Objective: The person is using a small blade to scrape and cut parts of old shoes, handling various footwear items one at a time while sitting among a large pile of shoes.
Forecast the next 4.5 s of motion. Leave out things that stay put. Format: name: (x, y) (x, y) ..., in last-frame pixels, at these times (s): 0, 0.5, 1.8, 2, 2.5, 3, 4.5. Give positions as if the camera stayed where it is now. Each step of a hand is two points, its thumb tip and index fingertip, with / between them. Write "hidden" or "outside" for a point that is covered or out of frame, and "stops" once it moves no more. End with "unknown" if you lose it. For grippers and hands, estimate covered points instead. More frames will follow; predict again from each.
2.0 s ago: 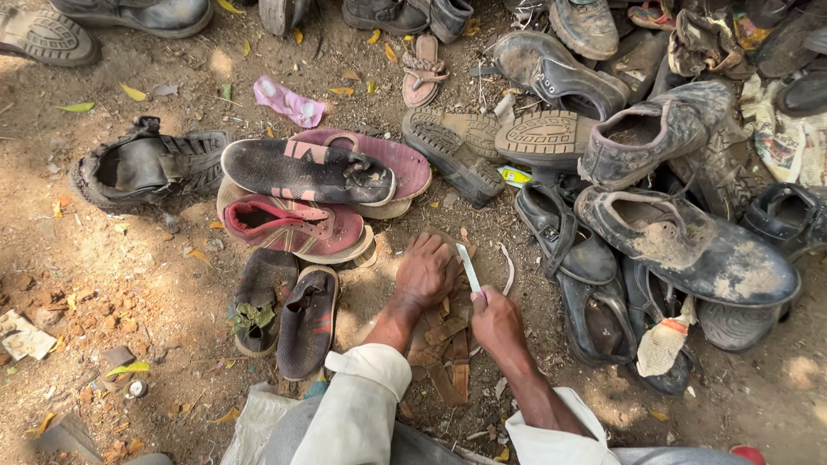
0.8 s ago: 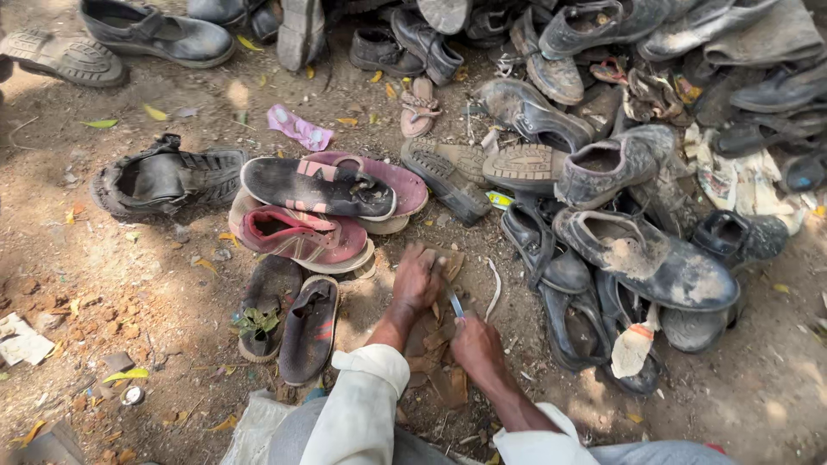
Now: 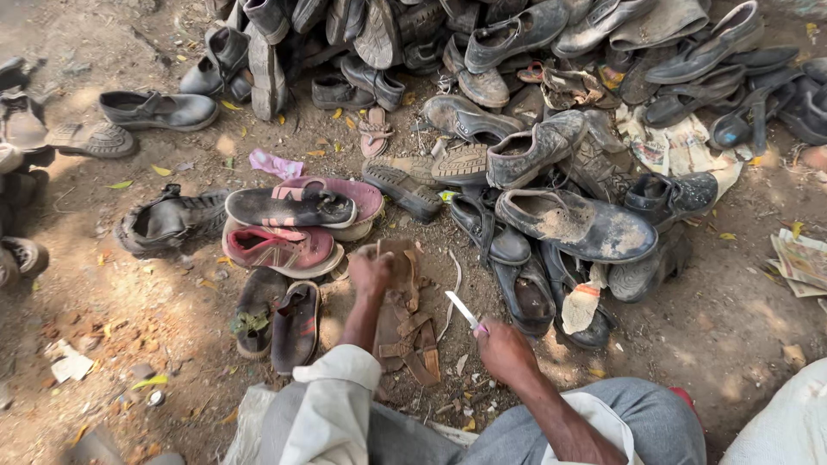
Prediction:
small knife with pink handle: (465, 313) (463, 300) (460, 301) (464, 302) (455, 311) (459, 314) (452, 325)
brown strappy sandal: (411, 344) (411, 344) (420, 307) (417, 309) (410, 302) (408, 288) (411, 289)
brown shoe sole: (397, 265) (92, 188) hidden hidden hidden hidden hidden
left hand: (388, 258)/(383, 247) (149, 239)/(151, 236) (396, 312)/(388, 281) (408, 299)/(414, 287) (416, 293)/(400, 292) (438, 322)/(423, 299) (433, 335)/(430, 316)

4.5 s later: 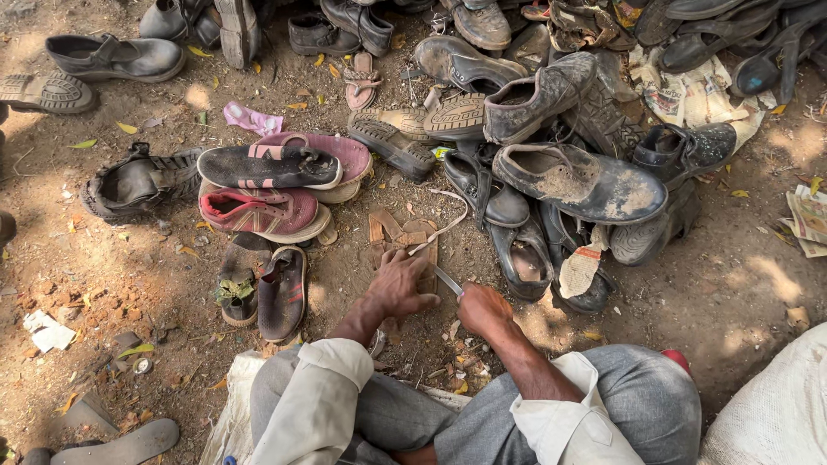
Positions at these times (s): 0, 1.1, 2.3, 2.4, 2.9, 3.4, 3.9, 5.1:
small knife with pink handle: (450, 283) (439, 273) (456, 305) (454, 298) (449, 308) (464, 270) (465, 241) (419, 228)
brown strappy sandal: (406, 248) (405, 244) (409, 251) (409, 247) (412, 262) (415, 263) (406, 230) (398, 229)
left hand: (429, 295)/(427, 275) (427, 278)/(425, 275) (434, 281)/(425, 281) (436, 281)/(427, 281) (427, 263)/(422, 266) (398, 273)/(412, 242) (406, 247)/(384, 229) (402, 223)/(398, 223)
right hand: (469, 302)/(469, 298) (448, 282)/(453, 283) (462, 313)/(464, 311) (462, 314)/(464, 313) (456, 319)/(460, 326) (478, 290)/(485, 291) (476, 268)/(483, 267) (426, 239)/(420, 245)

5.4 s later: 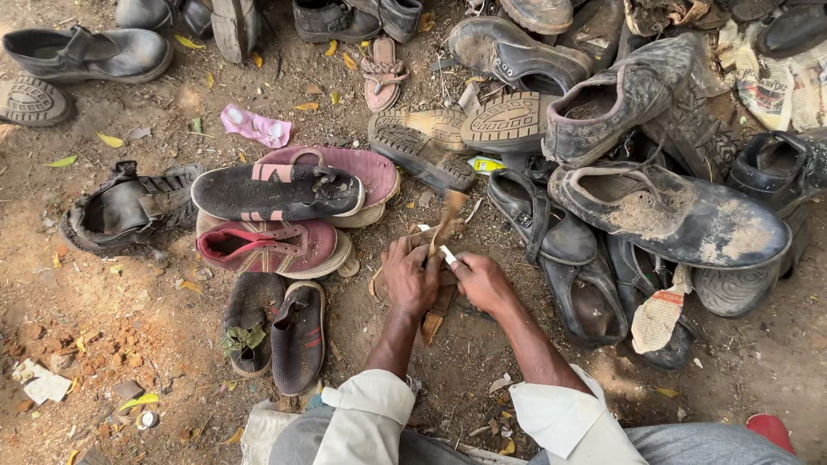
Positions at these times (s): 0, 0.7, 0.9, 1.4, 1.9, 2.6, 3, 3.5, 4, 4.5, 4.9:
small knife with pink handle: (450, 258) (445, 262) (454, 280) (453, 281) (460, 291) (507, 313) (496, 310) (494, 306) (446, 283) (439, 271) (437, 278)
brown strappy sandal: (432, 265) (433, 262) (434, 261) (434, 257) (428, 258) (440, 258) (435, 251) (422, 242) (427, 252) (425, 256) (419, 258)
left hand: (440, 254)/(433, 252) (433, 250)/(432, 255) (434, 251)/(429, 249) (434, 249)/(431, 245) (414, 240)/(415, 244) (462, 280)/(425, 244) (456, 271)/(424, 235) (424, 252)/(417, 231) (420, 265)/(412, 241) (423, 268)/(412, 242) (413, 257)/(406, 241)
right hand: (456, 265)/(451, 271) (453, 267)/(454, 269) (457, 290)/(462, 290) (459, 302)/(463, 297) (460, 308)/(463, 308) (519, 339)/(525, 338) (510, 333)/(515, 335) (508, 328)/(512, 331) (457, 296)/(453, 298) (447, 281)/(450, 293) (454, 301)/(455, 303)

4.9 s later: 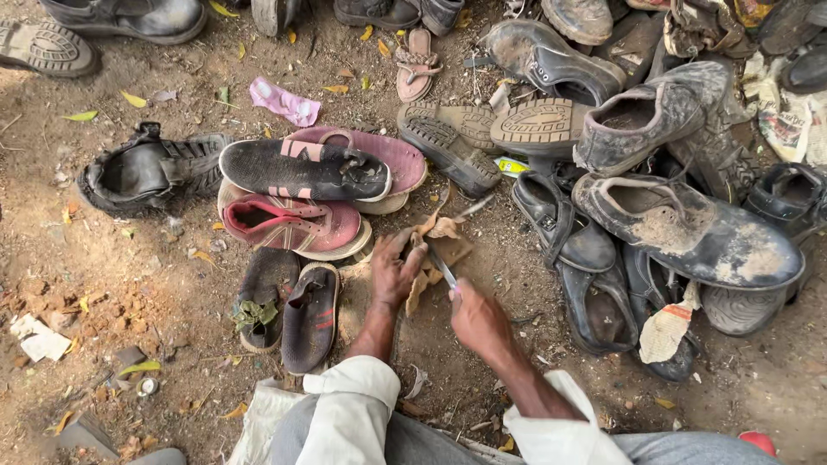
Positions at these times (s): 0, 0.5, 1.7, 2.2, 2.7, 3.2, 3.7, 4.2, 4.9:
small knife with pink handle: (443, 270) (452, 282) (448, 275) (442, 272) (438, 280) (458, 296) (480, 313) (505, 313) (499, 316)
brown strappy sandal: (428, 248) (429, 251) (432, 240) (433, 239) (430, 242) (425, 242) (421, 241) (405, 242) (431, 206)
left hand: (422, 247)/(416, 230) (428, 246)/(415, 229) (423, 239)/(416, 227) (421, 241)/(417, 232) (419, 238)/(418, 231) (414, 235)/(413, 230) (414, 234)/(406, 223) (408, 242)/(389, 228) (423, 226)/(415, 218)
right hand: (458, 294)/(459, 296) (460, 303)/(461, 310) (450, 297)/(449, 296) (442, 305)/(451, 287) (442, 302)/(447, 287) (443, 306)/(452, 285) (496, 343)/(497, 339) (517, 337)/(520, 335) (511, 338)/(518, 338)

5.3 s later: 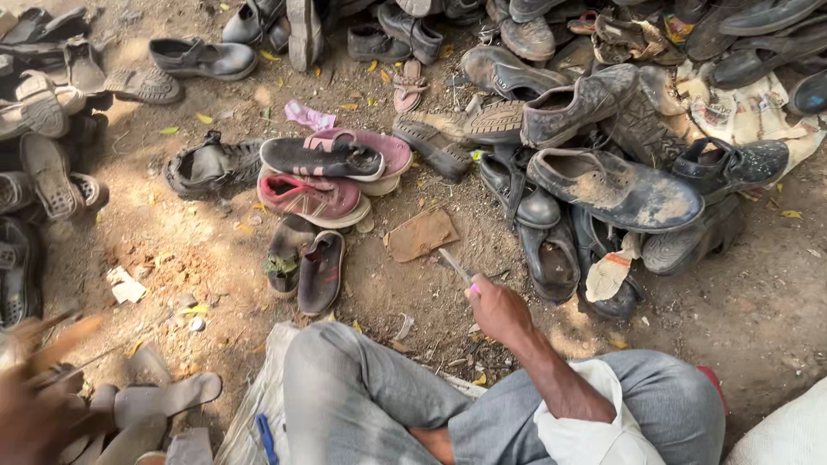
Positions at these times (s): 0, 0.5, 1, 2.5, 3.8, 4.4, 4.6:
flat brown rectangular piece: (421, 235) (421, 235) (361, 212) hidden hidden hidden hidden
small black strap shoe: (519, 191) (519, 191) (519, 191) (432, 235) stops
left hand: (200, 345)/(182, 329) (383, 286)/(364, 254) (336, 231)/(338, 196) (434, 257)/(424, 242) (435, 250)/(434, 250) stops
right hand: (467, 292)/(475, 295) (477, 291)/(486, 292) (480, 284)/(485, 289) (474, 284)/(474, 277) (468, 292)/(468, 291) (453, 282)/(451, 288) (446, 282)/(444, 287)

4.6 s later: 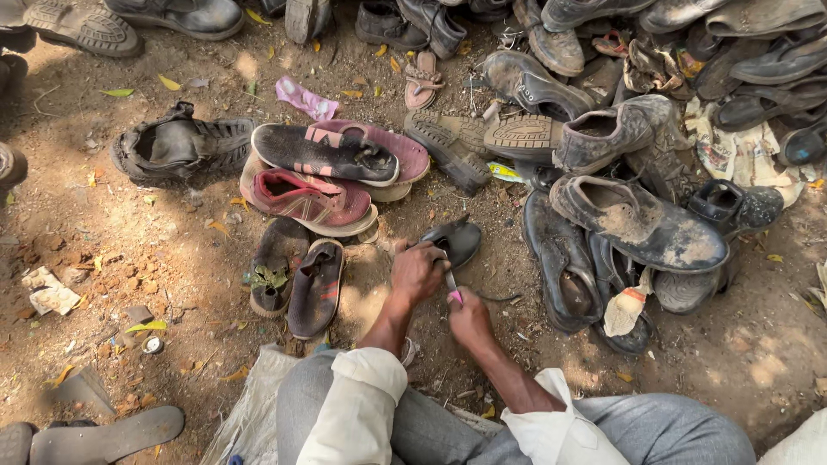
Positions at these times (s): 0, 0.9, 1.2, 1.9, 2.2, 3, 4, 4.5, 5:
small knife with pink handle: (451, 283) (439, 293) (435, 294) (492, 315) (483, 303) (472, 291) (465, 306) (474, 311) (470, 298)
small black strap shoe: (447, 247) (442, 244) (439, 239) (452, 243) (462, 244) (462, 240) (461, 233) (468, 238) (468, 233)
left hand: (445, 265)/(443, 264) (445, 260)/(442, 256) (445, 255)/(441, 252) (465, 282)/(450, 278) (461, 289)/(465, 283) (464, 278)/(461, 273) (465, 262)/(463, 252) (486, 289)/(482, 277) (488, 276)/(483, 268)
right hand: (451, 300)/(447, 304) (438, 304)/(430, 307) (434, 305)/(429, 306) (500, 339)/(498, 340) (483, 313)/(484, 311) (478, 305)/(477, 310) (467, 319)/(467, 323) (471, 309)/(469, 308) (465, 306)/(459, 317)

